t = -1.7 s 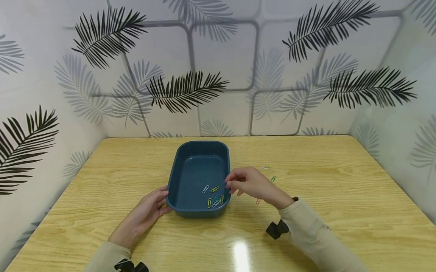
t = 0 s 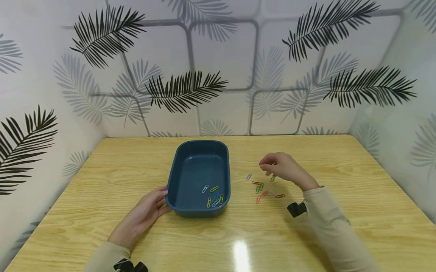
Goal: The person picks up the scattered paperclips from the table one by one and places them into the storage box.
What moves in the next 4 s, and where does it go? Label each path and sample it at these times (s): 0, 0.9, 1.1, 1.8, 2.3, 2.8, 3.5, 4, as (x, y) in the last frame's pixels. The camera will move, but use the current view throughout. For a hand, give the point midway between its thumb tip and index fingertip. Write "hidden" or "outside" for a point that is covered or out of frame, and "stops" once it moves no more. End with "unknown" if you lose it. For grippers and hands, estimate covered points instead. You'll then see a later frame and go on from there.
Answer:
white paperclip: (270, 193) (270, 193) (270, 193) (271, 192) (271, 190) (272, 188) (263, 179) (248, 179)
right hand: (258, 164) (271, 181) (268, 183) (268, 187) (268, 186) (269, 185) (260, 176) (248, 176)

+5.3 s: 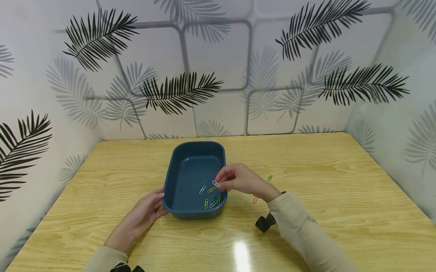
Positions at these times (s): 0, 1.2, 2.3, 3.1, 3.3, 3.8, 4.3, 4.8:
white paperclip: (215, 184) (213, 206) stops
white paperclip: (262, 166) (262, 166) (262, 166) (261, 165) (262, 163) (266, 165) (259, 174) (252, 176)
right hand: (218, 181) (225, 174) (258, 163) (260, 162) (261, 156) (263, 159) (257, 165) (251, 167)

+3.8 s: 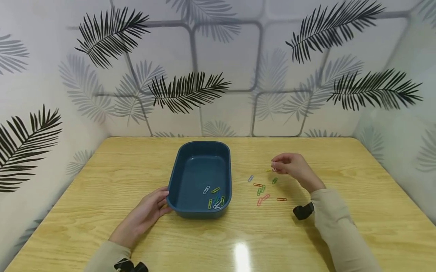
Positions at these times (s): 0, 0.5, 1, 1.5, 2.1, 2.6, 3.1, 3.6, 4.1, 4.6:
white paperclip: (272, 167) (265, 176) (258, 178) (241, 173) (214, 176) (207, 179) (207, 182) (193, 202) stops
right hand: (269, 161) (263, 167) (256, 169) (240, 163) (215, 166) (208, 169) (208, 171) (207, 172) (208, 172) (233, 169)

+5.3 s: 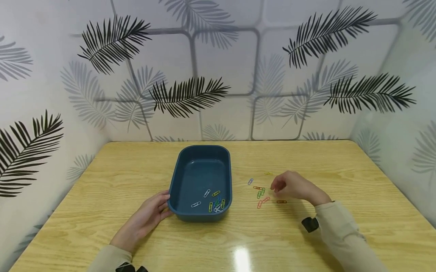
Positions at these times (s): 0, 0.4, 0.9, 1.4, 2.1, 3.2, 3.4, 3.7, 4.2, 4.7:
red paperclip: (281, 202) (281, 202) (281, 202) (279, 203) (276, 199) (250, 196) (248, 197) (235, 199) (232, 193) (221, 186)
right hand: (270, 189) (273, 196) (276, 198) (276, 198) (273, 191) (250, 189) (247, 190) (235, 191) (232, 187) (221, 181)

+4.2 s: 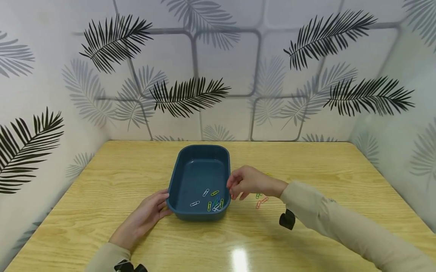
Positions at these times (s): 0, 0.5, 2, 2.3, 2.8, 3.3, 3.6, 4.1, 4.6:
red paperclip: (231, 193) (221, 186) (208, 204) stops
right hand: (231, 187) (220, 181) (237, 164) (248, 161) (262, 167) (269, 177) (270, 180) stops

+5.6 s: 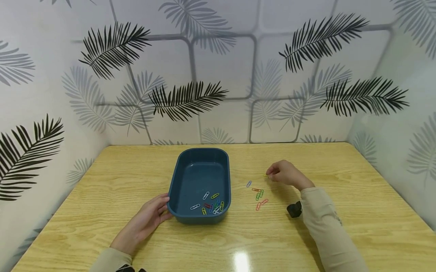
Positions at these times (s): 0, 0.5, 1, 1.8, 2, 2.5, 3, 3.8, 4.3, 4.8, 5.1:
green paperclip: (268, 178) (264, 180) (256, 180) (241, 181) (236, 178) (226, 178) (216, 179) (213, 185) (212, 203) stops
right hand: (265, 173) (262, 174) (254, 174) (241, 176) (237, 173) (225, 171) (217, 174) (213, 179) (217, 174) (226, 166) (246, 158)

